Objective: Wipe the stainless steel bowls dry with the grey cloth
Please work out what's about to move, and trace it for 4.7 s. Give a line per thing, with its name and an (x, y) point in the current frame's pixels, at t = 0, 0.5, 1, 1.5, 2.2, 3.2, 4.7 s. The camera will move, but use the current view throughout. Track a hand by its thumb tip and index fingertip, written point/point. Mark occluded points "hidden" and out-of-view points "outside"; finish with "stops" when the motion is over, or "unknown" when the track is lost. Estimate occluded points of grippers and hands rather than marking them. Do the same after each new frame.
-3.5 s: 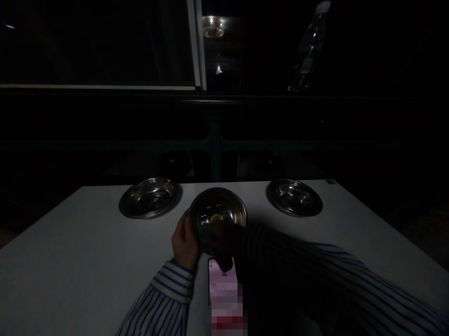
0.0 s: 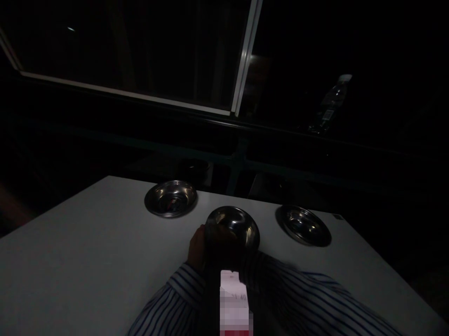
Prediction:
stainless steel bowl with yellow sticker: (233, 233) (227, 223) (224, 222) (224, 222) (224, 222) (233, 223) (260, 234)
grey cloth: hidden (223, 234) (254, 237) (298, 243) (301, 250) (294, 245) (261, 223)
left hand: (204, 225)/(212, 227) (201, 223)/(209, 226) (254, 238)/(246, 222) (280, 211)/(261, 198) (292, 223)/(291, 228) (236, 246)/(241, 238) (257, 219)/(255, 216)

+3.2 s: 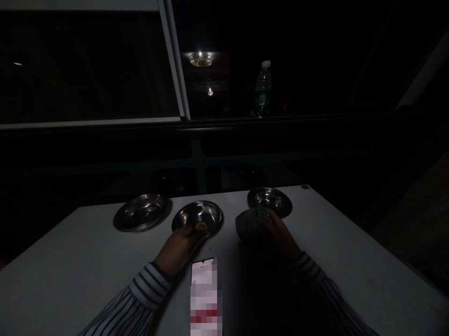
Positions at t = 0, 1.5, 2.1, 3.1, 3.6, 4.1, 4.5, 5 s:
stainless steel bowl with yellow sticker: (198, 221) (210, 225) (207, 223) (209, 228) (205, 230) (204, 225) (201, 225) (204, 228)
grey cloth: (252, 226) (211, 215) (208, 222) (210, 217) (204, 219) (204, 221) (215, 212) (201, 219)
left hand: (201, 241)/(208, 232) (200, 213)/(205, 210) (196, 217)/(200, 215) (198, 224)/(203, 220) (194, 218)/(198, 213) (183, 218)/(191, 216) (185, 220)/(190, 219) (188, 222)/(191, 218)
right hand: (261, 217)/(257, 208) (206, 227)/(201, 208) (205, 238)/(197, 223) (205, 230)/(199, 210) (197, 232)/(191, 213) (197, 252)/(187, 237) (210, 211)/(203, 196) (195, 223)/(188, 204)

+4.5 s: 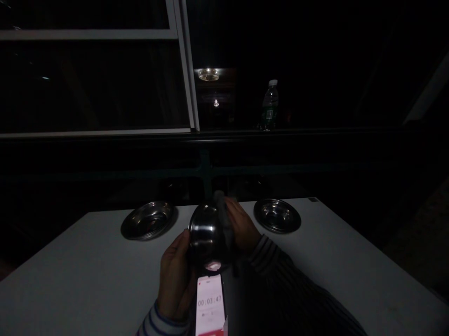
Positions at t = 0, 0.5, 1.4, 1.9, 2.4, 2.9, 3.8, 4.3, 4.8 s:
grey cloth: (224, 224) (210, 231) (215, 227) (219, 238) (229, 237) (212, 244) (216, 234) (217, 236) (218, 238)
left hand: (194, 231)/(199, 230) (198, 233)/(200, 229) (183, 231)/(187, 224) (181, 231)/(189, 225) (186, 230)/(196, 223) (190, 231)/(197, 229) (179, 235)/(183, 226) (184, 239)/(192, 227) unknown
right hand: (219, 222)/(211, 206) (204, 235)/(198, 215) (217, 223)/(208, 209) (215, 260)/(210, 241) (215, 264)/(205, 250) (210, 272)/(195, 263) (216, 251)/(207, 230) unknown

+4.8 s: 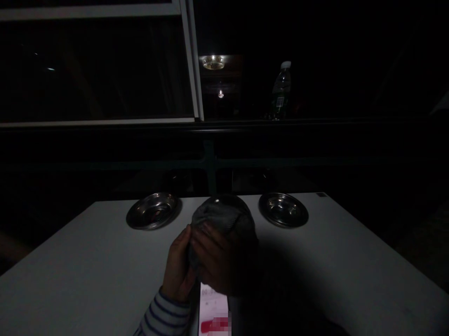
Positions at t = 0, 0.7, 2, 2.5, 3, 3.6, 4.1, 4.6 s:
stainless steel bowl with yellow sticker: (213, 233) (206, 233) (209, 232) (210, 228) (210, 225) (209, 218) (218, 224) (216, 232)
grey cloth: (223, 230) (214, 227) (204, 226) (207, 228) (258, 221) (276, 232) (283, 235) (266, 230)
right hand: (206, 257)/(198, 234) (207, 224)/(202, 206) (187, 247)/(178, 227) (191, 251)/(183, 230) (269, 232)/(263, 212) (282, 234)/(276, 220) (298, 227)/(286, 220) (275, 223)/(267, 214)

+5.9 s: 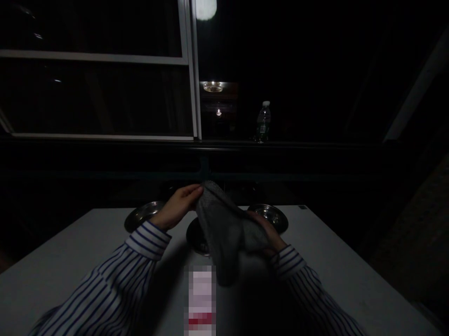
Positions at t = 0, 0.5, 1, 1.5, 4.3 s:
stainless steel bowl with yellow sticker: (204, 236) (204, 236) (204, 236) (204, 236) (209, 227)
grey cloth: (226, 230) (210, 229) (214, 241) (228, 246) (193, 229)
left hand: (205, 190)/(212, 190) (204, 180)/(205, 179) (192, 211)/(193, 208) (205, 247)/(201, 253) (183, 226)/(195, 237)

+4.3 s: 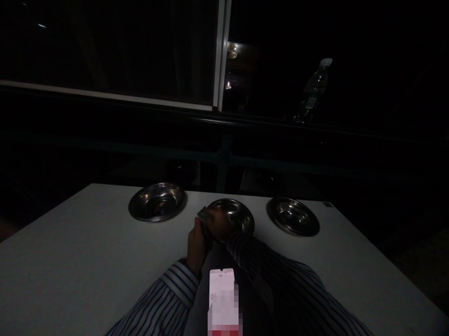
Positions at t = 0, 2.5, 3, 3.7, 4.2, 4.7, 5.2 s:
stainless steel bowl with yellow sticker: (230, 220) (226, 231) (222, 229) (226, 230) (224, 229) (219, 226) (219, 227)
grey cloth: (208, 218) hidden (240, 204) (226, 208) (212, 222) (257, 217) (262, 236)
left hand: (199, 217)/(211, 229) (200, 225)/(204, 220) (199, 224)/(202, 219) (201, 224)/(205, 220) (198, 222)/(204, 221) (192, 224)/(195, 218) (191, 225)/(193, 219)

